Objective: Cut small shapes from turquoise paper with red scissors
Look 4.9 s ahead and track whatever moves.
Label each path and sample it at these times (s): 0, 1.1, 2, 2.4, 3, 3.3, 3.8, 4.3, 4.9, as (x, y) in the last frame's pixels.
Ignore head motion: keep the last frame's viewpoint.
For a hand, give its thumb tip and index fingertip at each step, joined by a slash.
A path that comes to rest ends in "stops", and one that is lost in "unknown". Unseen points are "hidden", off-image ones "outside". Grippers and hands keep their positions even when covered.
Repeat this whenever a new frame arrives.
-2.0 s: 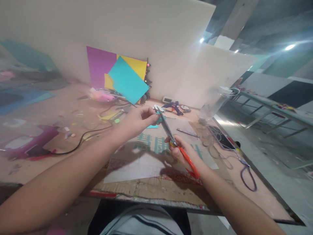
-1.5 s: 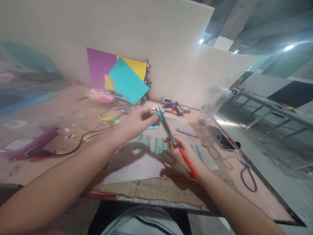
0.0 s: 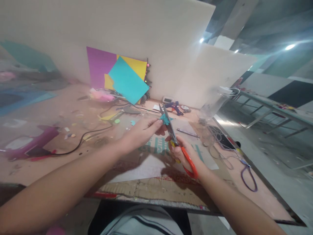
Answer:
small turquoise paper piece: (165, 119) (162, 118) (160, 115) (159, 114) (159, 113) (159, 112) (158, 112) (159, 115) (161, 115)
left hand: (164, 121)/(163, 133) (165, 121)/(162, 124) (163, 118)/(159, 121) (163, 117)/(157, 120) (162, 114)/(155, 119) (161, 112)/(155, 117) (161, 115)/(157, 120) (164, 119)/(157, 121) (162, 120)/(159, 124)

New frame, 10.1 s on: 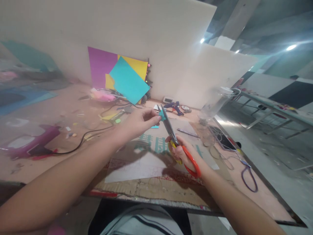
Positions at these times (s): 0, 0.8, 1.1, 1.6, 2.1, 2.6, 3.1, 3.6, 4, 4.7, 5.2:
left hand: (163, 117)/(157, 123) (165, 121)/(161, 129) (165, 120)/(160, 129) (163, 120)/(159, 127) (161, 117)/(160, 125) (162, 119)/(160, 123) (162, 115)/(159, 121) (163, 119)/(159, 122) (161, 115)/(156, 118) (163, 118)/(157, 122) (163, 113)/(155, 118)

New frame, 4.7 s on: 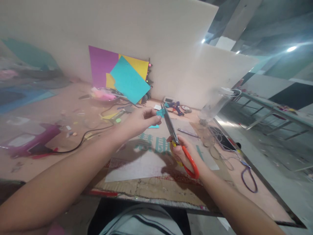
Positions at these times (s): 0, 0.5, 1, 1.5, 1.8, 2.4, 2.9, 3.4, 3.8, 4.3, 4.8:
small turquoise paper piece: (161, 113) (160, 112) (159, 111) (158, 111) (158, 112) (162, 116) (162, 117) stops
left hand: (164, 118)/(158, 121) (164, 113)/(156, 118) (161, 112)/(156, 115) (159, 110)/(154, 115) (158, 110)/(153, 114) (166, 119)/(160, 124) (163, 117)/(159, 124) (160, 118)/(152, 125) (160, 116)/(153, 124) (161, 117)/(156, 124) (161, 117)/(156, 124)

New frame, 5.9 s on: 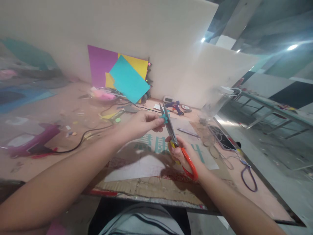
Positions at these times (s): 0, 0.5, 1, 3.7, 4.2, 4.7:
red-handled scissors: (176, 142) (176, 142) (176, 142) (182, 136) (180, 134) (181, 138)
turquoise paper strip: (153, 126) (153, 126) (153, 126) (153, 126) (157, 126) (161, 132)
left hand: (167, 121)/(162, 128) (164, 118)/(159, 127) (161, 116)/(157, 124) (176, 155)/(183, 155) (156, 132)/(154, 128) (159, 135)/(159, 130)
right hand: (171, 148)/(166, 143) (171, 147)/(167, 144) (171, 147)/(167, 143) (179, 138)/(181, 134) stops

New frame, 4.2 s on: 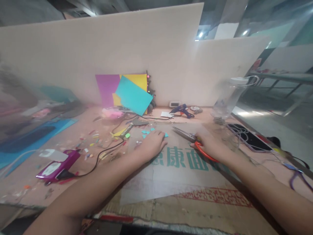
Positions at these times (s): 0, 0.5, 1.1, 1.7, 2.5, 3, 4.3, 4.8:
red-handled scissors: (194, 140) (195, 144) (196, 146) (201, 144) (198, 150) (194, 153) (196, 148) (195, 151)
turquoise paper strip: (165, 135) (171, 141) (171, 135) (166, 129) (173, 127) (169, 131) (165, 132) (166, 132)
left hand: (166, 142)/(164, 137) (170, 145)/(169, 139) (171, 138)/(171, 141) (170, 133)/(165, 137) (172, 136)/(167, 142) (167, 138)/(161, 145) (166, 135)/(164, 136) (167, 133)/(164, 135)
right hand: (192, 143)/(195, 140) (194, 145)/(194, 141) (194, 147)/(194, 141) (200, 153)/(194, 141) (195, 159)/(191, 154) (194, 166)/(186, 155) (193, 154)/(187, 150) (193, 158)/(186, 148)

